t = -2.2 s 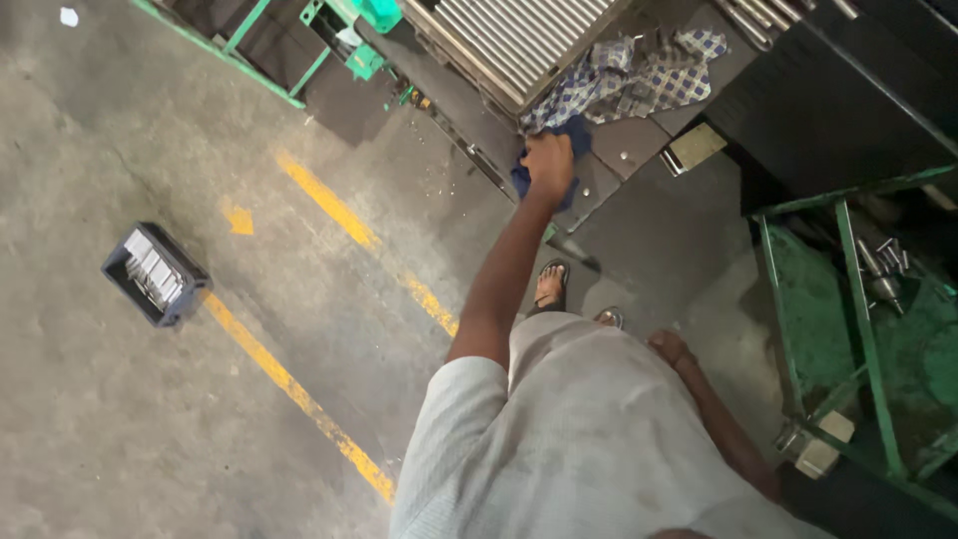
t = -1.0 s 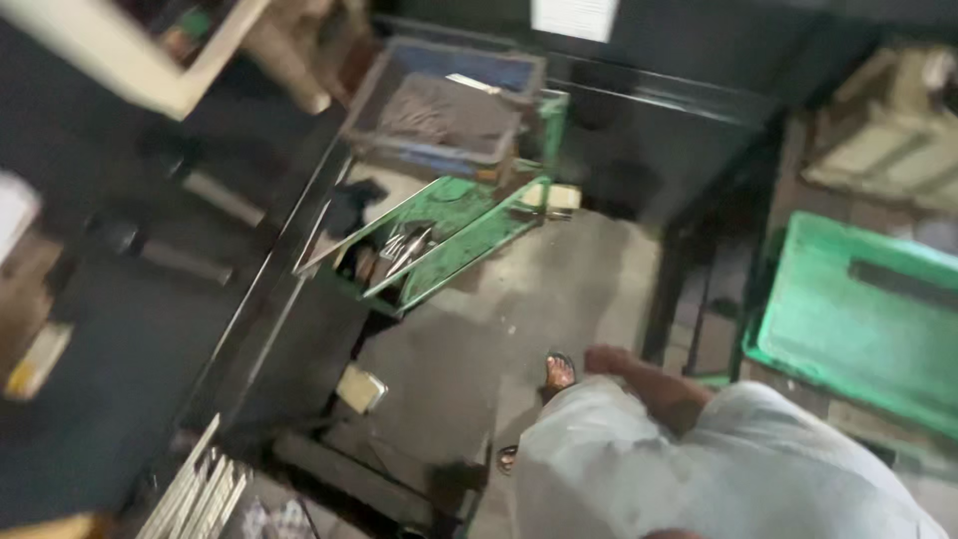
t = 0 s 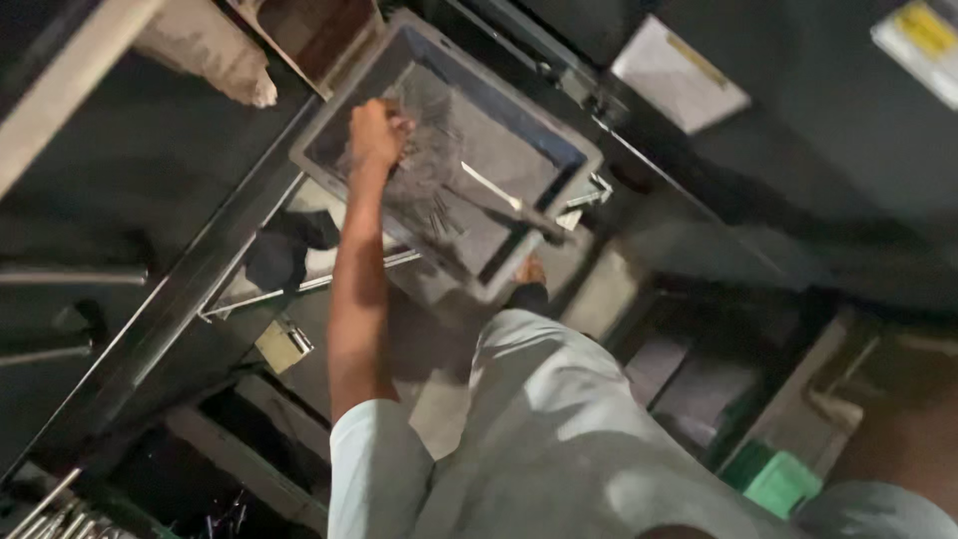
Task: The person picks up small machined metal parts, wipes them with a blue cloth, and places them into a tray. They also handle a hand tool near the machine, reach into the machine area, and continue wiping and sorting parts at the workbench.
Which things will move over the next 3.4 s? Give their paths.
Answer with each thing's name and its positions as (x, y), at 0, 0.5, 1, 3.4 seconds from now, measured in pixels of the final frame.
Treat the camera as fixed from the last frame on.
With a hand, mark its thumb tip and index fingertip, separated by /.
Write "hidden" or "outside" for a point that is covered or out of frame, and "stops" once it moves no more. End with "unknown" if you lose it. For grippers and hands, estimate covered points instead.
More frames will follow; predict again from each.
sliding machine door with wet window: (906, 45) (906, 45) outside outside
small dark metal pin: hidden (396, 113) (483, 31) outside
left hand: (409, 118)/(405, 109) (403, 121)/(404, 116) (504, 80)/(511, 26) outside

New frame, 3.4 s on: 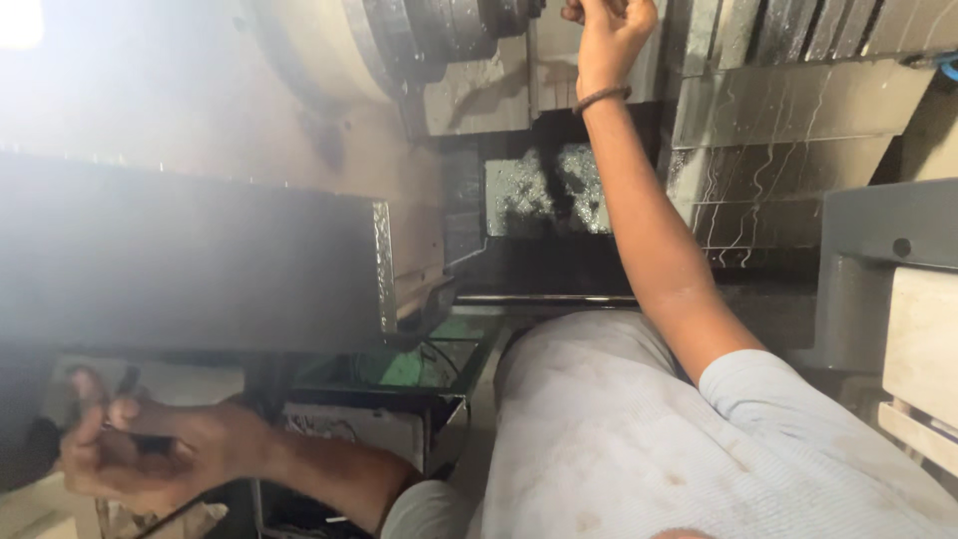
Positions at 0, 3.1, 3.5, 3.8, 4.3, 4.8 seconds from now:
sliding machine door with wet window: (195, 255) (247, 335) (284, 339) (335, 323) (471, 283) (519, 295)
small dark machined pin: hidden (389, 398) (507, 427) (576, 479) (796, 473) (840, 464)
left hand: (118, 414)/(100, 421) (404, 367)/(383, 383) (535, 408)/(521, 423) (610, 484)/(591, 464) (819, 484)/(819, 468) (880, 475)/(875, 447)

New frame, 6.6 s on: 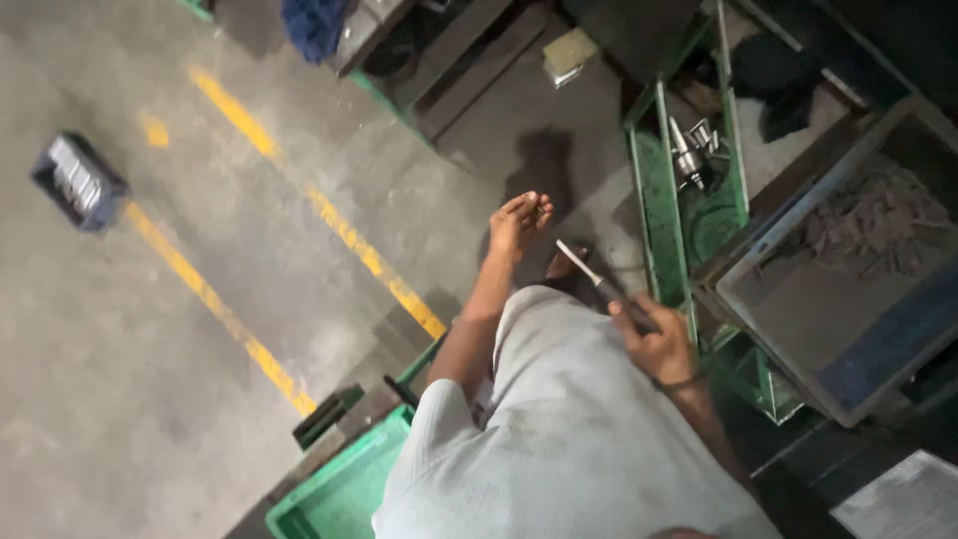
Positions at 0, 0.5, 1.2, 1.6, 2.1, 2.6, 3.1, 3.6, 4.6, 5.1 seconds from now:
air blow gun with long nozzle: (617, 299) (632, 291) (635, 292) (667, 298) (723, 334) (819, 353) (757, 338) stops
small dark machined pin: (536, 207) (521, 246) (557, 251) (546, 226) (615, 225) (679, 197) (632, 383) (487, 491) (415, 527) hidden
left hand: (536, 189)/(537, 186) (524, 235)/(526, 225) (562, 263)/(567, 242) (538, 207)/(546, 194) (619, 211)/(623, 211) (686, 179)/(693, 186) (627, 385)/(627, 390) (507, 506)/(500, 504) (529, 406)/(522, 398) outside
right hand: (611, 307)/(624, 302) (630, 296)/(637, 313) (634, 303)/(634, 303) (657, 307)/(657, 310) (708, 349)/(705, 342) (794, 338)/(818, 352) (613, 462)/(604, 462) (466, 481)/(458, 477) (422, 530)/(416, 529) (407, 530)/(396, 523)

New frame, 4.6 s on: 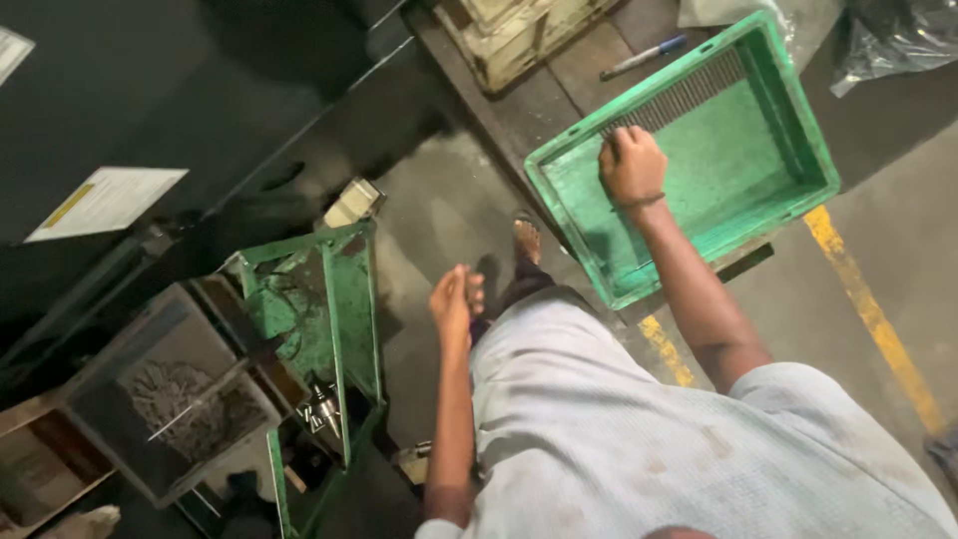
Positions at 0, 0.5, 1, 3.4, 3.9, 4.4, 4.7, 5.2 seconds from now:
shiny hollow metal sleeve: hidden hidden hidden hidden hidden (244, 511) outside outside
left hand: (460, 268)/(469, 267) outside outside outside outside outside outside outside
right hand: (605, 139)/(612, 142) (620, 152)/(631, 166) unknown

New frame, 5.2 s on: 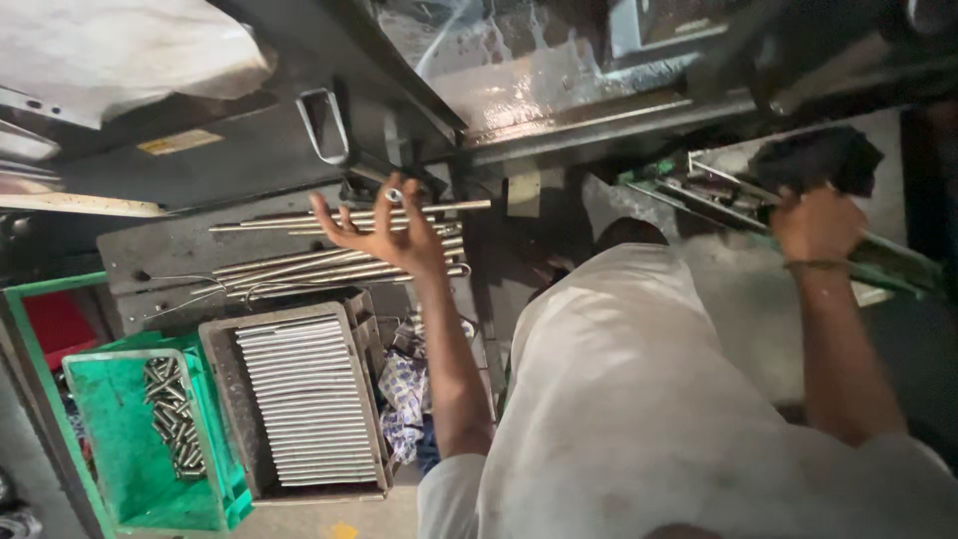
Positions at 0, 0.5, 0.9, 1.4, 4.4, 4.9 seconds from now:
sliding machine door with paper sheets: (225, 82) (225, 82) (225, 82) (225, 82) (225, 82) (258, 104)
shiny hollow metal sleeve: (394, 196) (381, 149) (374, 160) (380, 156) (388, 151) (398, 151)
left hand: (411, 183)/(399, 183) (376, 144)/(368, 131) (369, 148)/(359, 141) (372, 152)/(362, 139) (377, 155)/(363, 133) (387, 150)/(372, 130)
right hand: (782, 191)/(814, 192) (792, 174)/(802, 178) (787, 181)/(794, 185) (574, 153)/(567, 119) unknown

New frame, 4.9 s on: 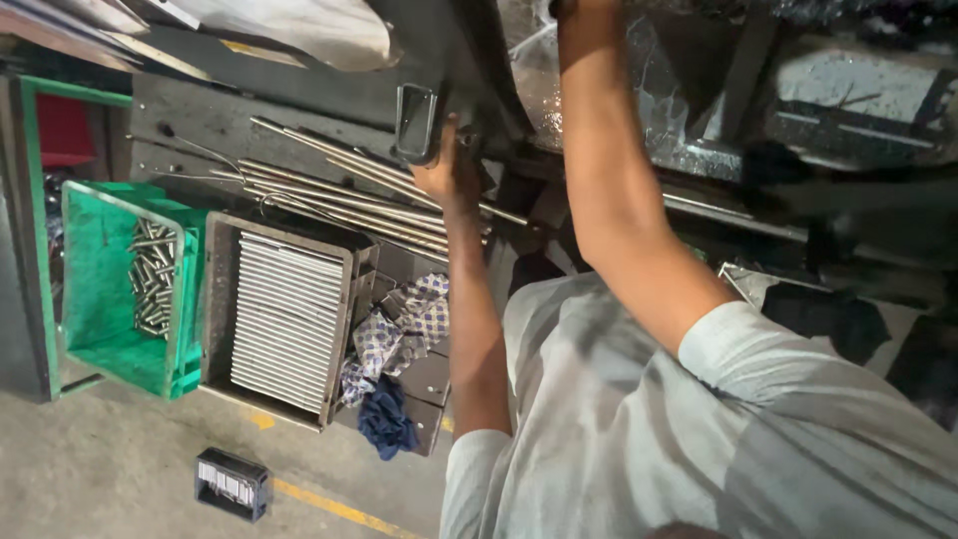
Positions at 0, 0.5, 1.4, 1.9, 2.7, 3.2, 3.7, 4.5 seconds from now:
sliding machine door with paper sheets: (352, 45) (362, 2) (771, 36) (572, 128) (472, 112) hidden hidden hidden
shiny hollow metal sleeve: (464, 141) (522, 161) (719, 227) (707, 209) (600, 405) (587, 420) (748, 450) (693, 442)
left hand: (454, 134)/(448, 112) (518, 152)/(516, 138) (723, 217)/(738, 205) (704, 220)/(701, 203) (612, 404)/(613, 393) (600, 412)/(598, 406) (748, 444)/(749, 424) (700, 454)/(689, 427)

